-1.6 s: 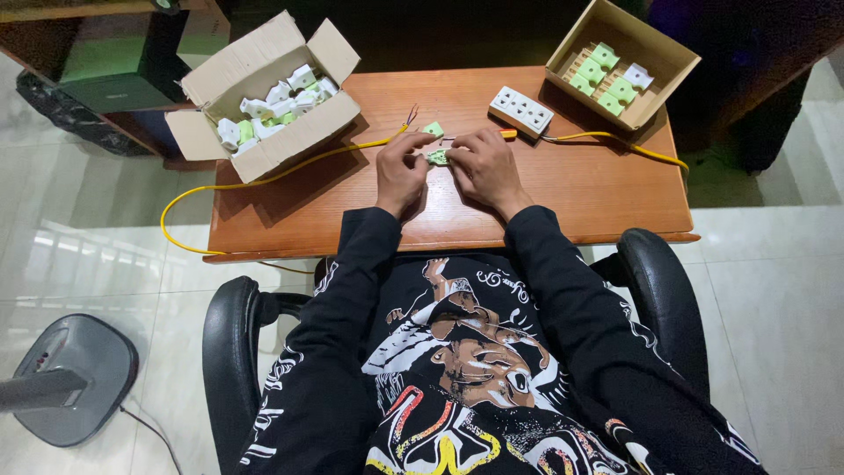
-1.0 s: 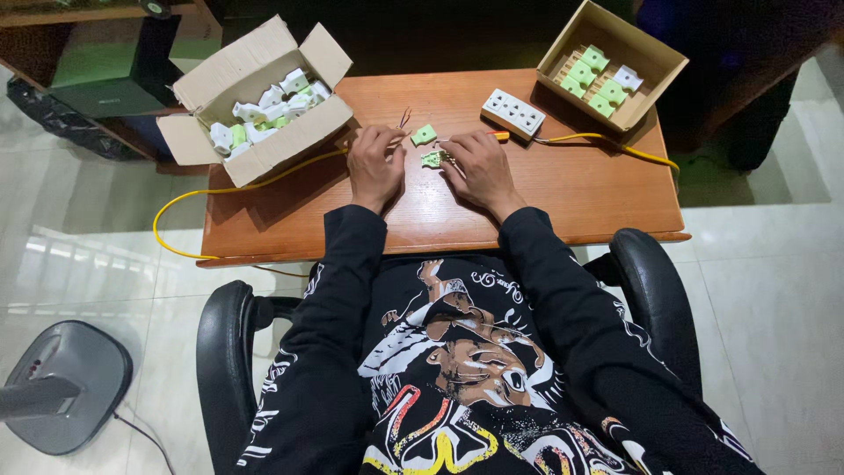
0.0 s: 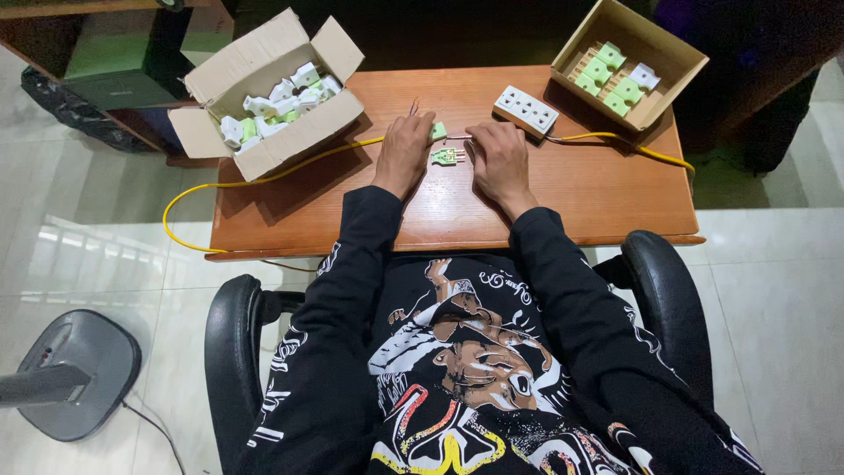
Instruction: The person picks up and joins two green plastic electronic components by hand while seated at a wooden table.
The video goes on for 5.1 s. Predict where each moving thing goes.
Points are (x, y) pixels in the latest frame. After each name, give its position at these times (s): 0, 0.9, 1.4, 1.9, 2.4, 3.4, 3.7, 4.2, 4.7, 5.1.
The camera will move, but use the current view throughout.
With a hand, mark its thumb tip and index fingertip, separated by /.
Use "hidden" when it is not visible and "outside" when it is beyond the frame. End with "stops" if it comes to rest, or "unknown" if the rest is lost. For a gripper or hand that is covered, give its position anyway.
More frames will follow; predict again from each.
green plug cover: (438, 131) (448, 152) (448, 161) (447, 153) (416, 131) (407, 126) (416, 131) (428, 141) (443, 142) (448, 151)
green plug base with metal prongs: (444, 157) (444, 157) (450, 164) (448, 156) (417, 133) (407, 126) (416, 131) (428, 141) (443, 142) (448, 151)
left hand: (432, 140)/(434, 115) (441, 159)/(445, 143) (439, 169)/(446, 156) (446, 166)/(444, 148) (419, 141)/(419, 132) (414, 134)/(407, 125) (421, 138)/(413, 129) (436, 153)/(429, 144) (449, 154)/(441, 145) (454, 164)/(447, 155)
right hand: (472, 143)/(465, 132) (467, 147)/(460, 134) (458, 149)/(455, 140) (459, 148)/(458, 133) (446, 156)/(441, 149) (448, 160)/(444, 140) (452, 158)/(452, 156) (454, 154)/(459, 153) (456, 152)/(455, 153) (452, 157)/(452, 157)

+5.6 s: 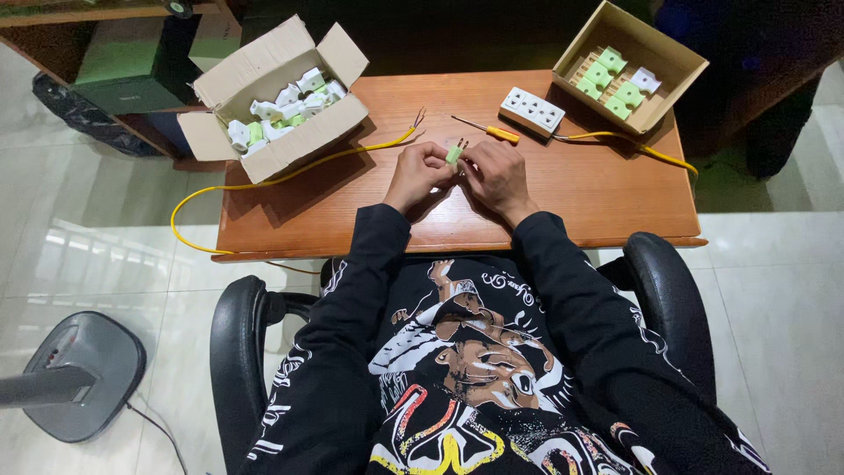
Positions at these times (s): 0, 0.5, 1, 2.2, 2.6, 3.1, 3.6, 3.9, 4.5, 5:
green plug cover: (454, 154) (455, 154) (454, 154) (469, 139) (483, 133) (482, 134) (473, 139) (467, 140) stops
green plug base with metal prongs: (454, 154) (455, 154) (454, 154) (469, 141) (483, 134) (482, 135) (473, 140) (467, 141) stops
left hand: (457, 168)/(452, 159) (456, 172)/(452, 161) (457, 171)/(453, 160) (468, 159)/(463, 158) (423, 146)/(419, 127) (423, 126)/(416, 124) (450, 140)/(446, 143) (456, 139)/(459, 142) (469, 147)/(468, 136) (470, 151)/(468, 135)
right hand: (456, 158)/(460, 157) (458, 159)/(460, 158) (460, 163)/(458, 161) (466, 149)/(466, 135) (482, 136)/(480, 130) (479, 139)/(480, 132) (468, 146)/(471, 136) stops

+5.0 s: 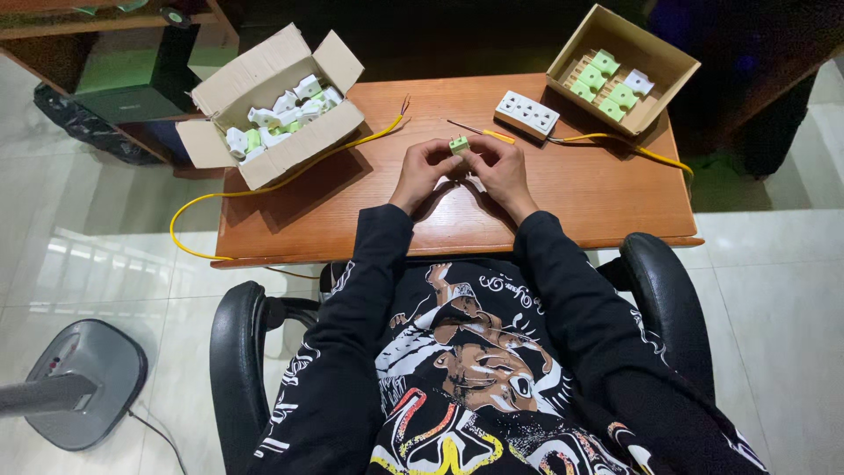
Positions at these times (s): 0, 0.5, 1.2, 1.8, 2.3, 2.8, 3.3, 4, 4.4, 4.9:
green plug cover: (458, 145) (430, 133) (433, 132) (428, 135) (431, 135) (441, 143) stops
green plug base with metal prongs: (458, 145) (430, 133) (433, 131) (428, 133) (429, 135) (438, 142) stops
orange-handled screwdriver: (481, 132) (481, 132) (479, 155) (485, 160) (475, 156) stops
left hand: (464, 157)/(462, 140) (437, 139)/(436, 133) (442, 140)/(432, 139) (436, 143)/(425, 140) (437, 146)/(427, 140) (447, 157)/(435, 147) stops
right hand: (458, 150)/(462, 139) (467, 148)/(464, 142) (477, 151)/(470, 139) (487, 142)/(478, 138) (463, 157)/(468, 154) (489, 144)/(491, 130) (483, 149)/(497, 133) (484, 149)/(497, 149) (481, 150)/(500, 139) (483, 149)/(496, 146)

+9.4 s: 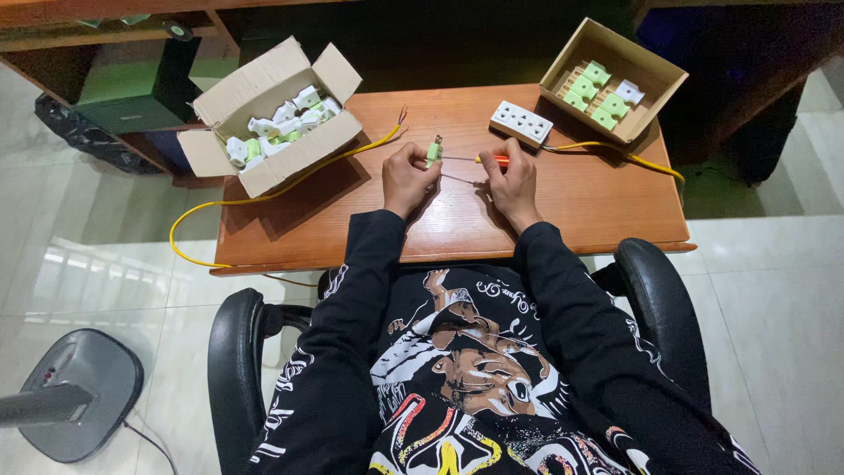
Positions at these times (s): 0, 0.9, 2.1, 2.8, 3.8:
orange-handled screwdriver: (477, 160) (477, 159) (475, 159) (474, 159) (457, 136)
right hand: (482, 150)/(495, 154) (476, 157)/(490, 152) (482, 154)/(492, 153) (477, 157)/(487, 155) (452, 155)/(453, 140)

